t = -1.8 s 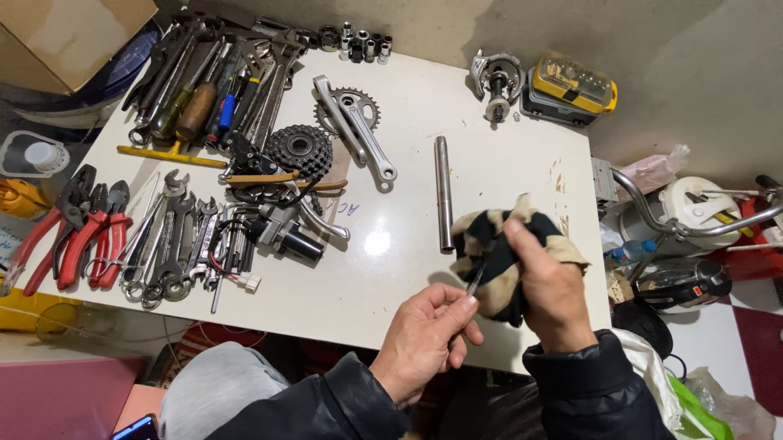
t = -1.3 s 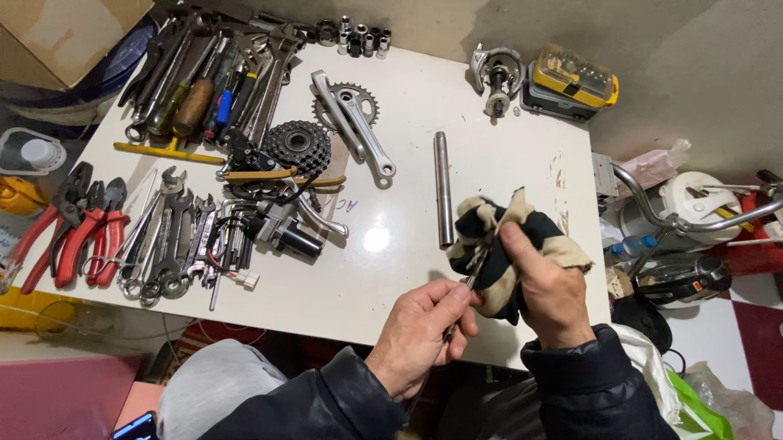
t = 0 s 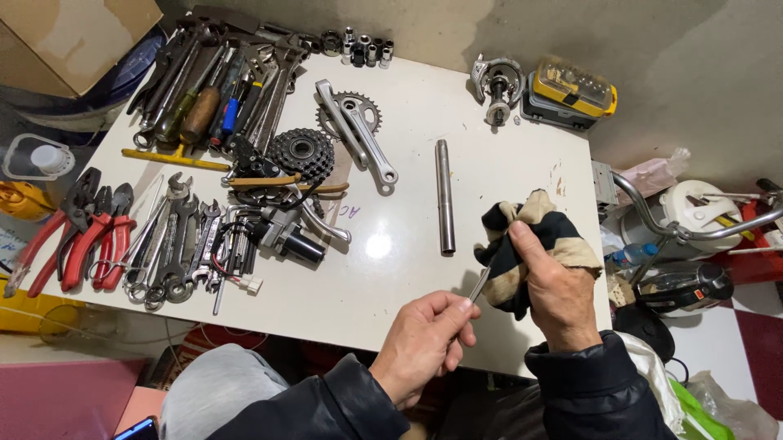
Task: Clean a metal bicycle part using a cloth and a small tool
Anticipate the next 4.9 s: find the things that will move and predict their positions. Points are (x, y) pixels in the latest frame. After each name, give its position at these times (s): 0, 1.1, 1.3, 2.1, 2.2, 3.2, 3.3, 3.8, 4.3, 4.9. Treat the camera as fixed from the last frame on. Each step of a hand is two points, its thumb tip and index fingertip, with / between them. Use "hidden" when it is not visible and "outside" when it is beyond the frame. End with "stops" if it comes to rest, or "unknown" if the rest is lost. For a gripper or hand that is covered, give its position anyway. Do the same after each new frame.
black and beige striped cloth: (529, 248) (532, 244) (521, 245) (492, 270) (503, 261) (503, 267) (485, 279) (498, 271) (532, 256) (524, 261)
long metal stem bolt with wedge nut: (480, 285) (471, 284) (476, 289) (474, 292) (481, 282) (487, 265) (483, 243) (482, 260) (507, 269) (498, 267)
left hand: (469, 301)/(477, 318) (466, 294)/(472, 310) (470, 297)/(480, 316) (472, 293)/(475, 310) (472, 299)/(473, 310) (464, 290)/(467, 308) (459, 280)/(460, 302) (466, 289)/(461, 298) (467, 303)/(481, 311) (472, 308)/(467, 311)
right hand: (516, 221)/(509, 219) (563, 211)/(531, 195) (512, 233)/(505, 202) (505, 238)/(488, 231) (524, 226)/(508, 214) (505, 237)/(498, 226) (475, 254)/(468, 243) (493, 240)/(486, 235) (545, 223)/(525, 216) (527, 231)/(519, 215)

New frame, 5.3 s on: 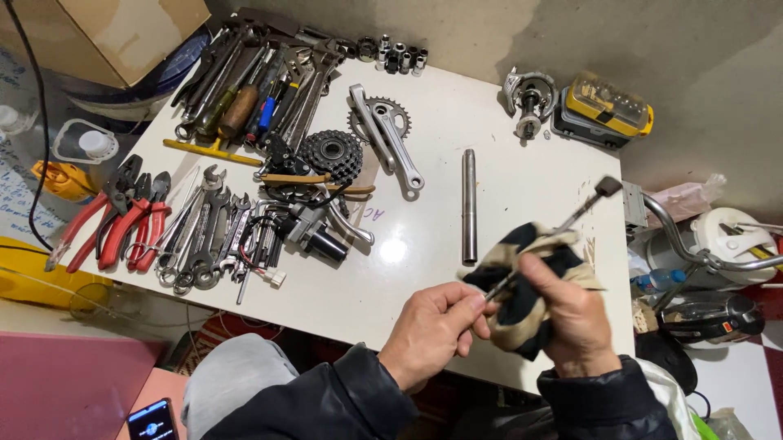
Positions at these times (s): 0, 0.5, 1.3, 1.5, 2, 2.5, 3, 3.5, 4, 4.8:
black and beige striped cloth: (526, 284) (553, 275) (521, 290) (528, 285) (514, 295) (514, 290) (559, 275) (553, 275) (518, 284) (489, 290)
long metal stem bolt with wedge nut: (524, 264) (528, 278) (532, 245) (523, 258) (514, 247) (512, 250) (531, 298) (524, 298) (498, 268) (432, 265)
left hand: (482, 299)/(490, 315) (492, 319)/(485, 321) (484, 310)/(480, 313) (484, 309)/(488, 329) (480, 310)/(475, 313) (488, 312)/(489, 321) (501, 344)/(508, 364) (503, 344)/(510, 366) (491, 325)/(490, 327) (437, 230)/(431, 242)
right hand: (526, 258)/(522, 238) (558, 244)/(554, 225) (500, 266)/(502, 249) (517, 259)/(513, 236) (491, 267)/(490, 262) (521, 256)/(503, 245) (577, 236)/(572, 225) (565, 235)/(568, 218) (505, 258)/(497, 255) (470, 300)/(462, 293)

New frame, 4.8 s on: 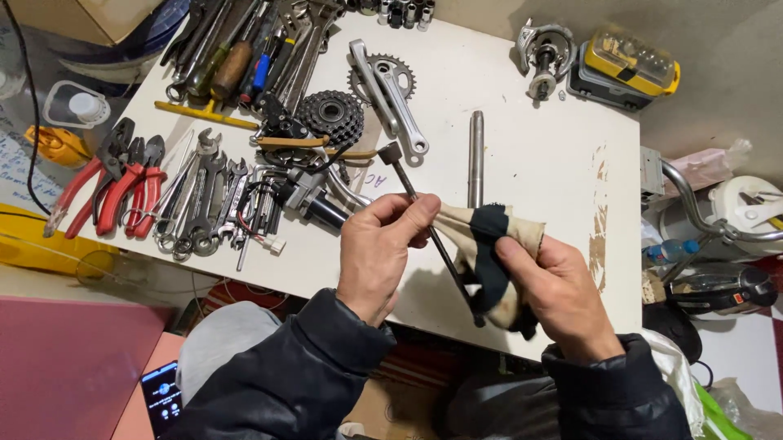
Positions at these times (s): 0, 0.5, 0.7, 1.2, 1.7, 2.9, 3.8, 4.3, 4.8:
black and beige striped cloth: (493, 259) (497, 270) (478, 287) (523, 267) (474, 280) (483, 310) (473, 301) (487, 308) (493, 277)
long metal stem bolt with wedge nut: (433, 233) (398, 206) (402, 213) (398, 206) (406, 219) (407, 210) (391, 207) (416, 210) (389, 200)
left hand: (439, 196)/(433, 209) (379, 169)/(382, 186) (388, 180)/(394, 190) (355, 165)/(365, 170) (395, 190)/(403, 201) (392, 188)/(399, 185) (378, 187)/(389, 187) (407, 195)/(417, 194) (355, 172)/(366, 178)
right hand: (472, 270)/(464, 262) (485, 287)/(478, 291) (468, 289)/(462, 299) (538, 233)/(522, 228) (462, 283)/(441, 258) (475, 276)/(474, 299) (468, 278)/(444, 258) (481, 278)/(463, 269) (510, 250)/(492, 240)

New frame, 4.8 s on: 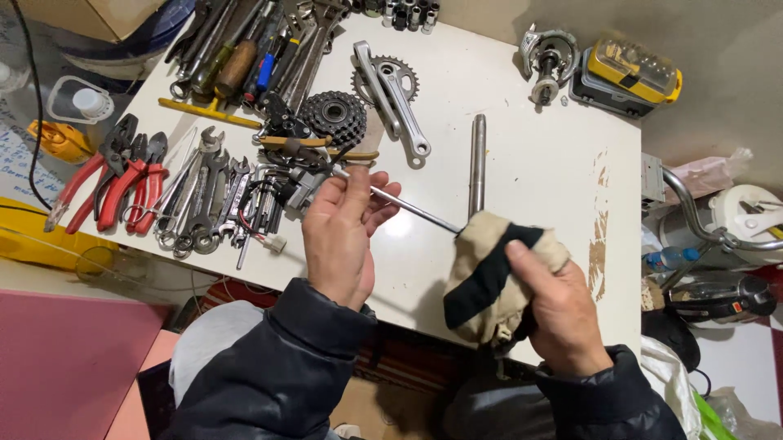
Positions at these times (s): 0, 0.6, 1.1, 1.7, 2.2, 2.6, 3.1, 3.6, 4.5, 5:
black and beige striped cloth: (494, 276) (520, 269) (498, 292) (513, 283) (532, 268) (551, 260) (516, 266) (527, 241) (556, 248) (583, 218)
long metal stem bolt with wedge nut: (391, 198) (463, 239) (498, 231) (508, 250) (499, 261) (513, 267) (486, 239) (519, 248) (499, 242) (504, 249)
left hand: (359, 169)/(369, 176) (446, 230)/(444, 262) (471, 258)/(484, 260) (483, 272)/(485, 279) (481, 275)/(477, 285) (489, 282)/(486, 301) (470, 250)/(476, 258) (490, 266)/(497, 283) (481, 265)/(482, 272) (485, 268)/(489, 274)
right hand: (511, 250)/(494, 240) (539, 235)/(529, 229) (501, 260)/(499, 243) (520, 245)/(512, 231) (542, 227)/(537, 224) (572, 212)/(565, 207) (502, 252)/(507, 219) (553, 250)/(526, 257) (592, 217)/(547, 207) (666, 210)/(598, 170)

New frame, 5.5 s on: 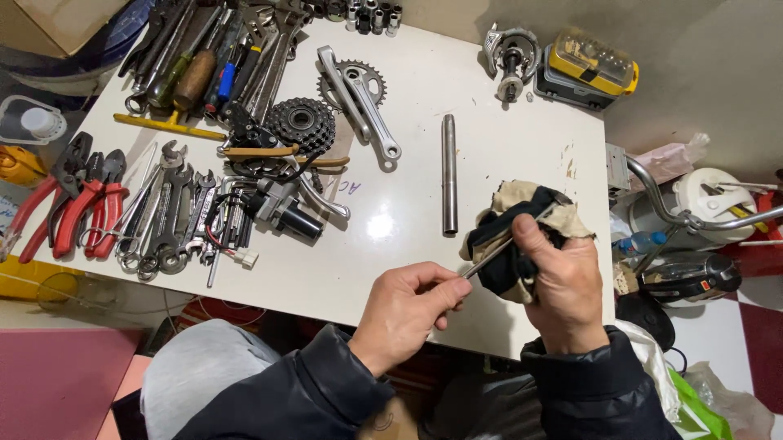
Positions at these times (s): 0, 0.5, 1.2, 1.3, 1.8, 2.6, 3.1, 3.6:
black and beige striped cloth: (520, 235) (532, 240) (561, 238) (572, 239) (609, 246) (617, 263) (610, 258) (555, 247)
long metal stem bolt with wedge nut: (481, 264) (493, 290) (444, 246) (435, 238) (444, 174) (474, 142) (481, 142) (460, 161)
left hand: (468, 284)/(467, 293) (477, 301)/(483, 323) (441, 257)/(450, 274) (435, 246)/(443, 259) (450, 177)/(440, 189) (480, 152)/(468, 152) (493, 145)/(469, 147) (537, 215)/(539, 193)
right hand: (521, 216)/(513, 205) (553, 220)/(532, 194) (582, 201)/(565, 202) (598, 203)/(584, 209) (645, 212)/(620, 220) (650, 231)/(620, 227) (626, 229)/(613, 221) (558, 235)/(558, 204)

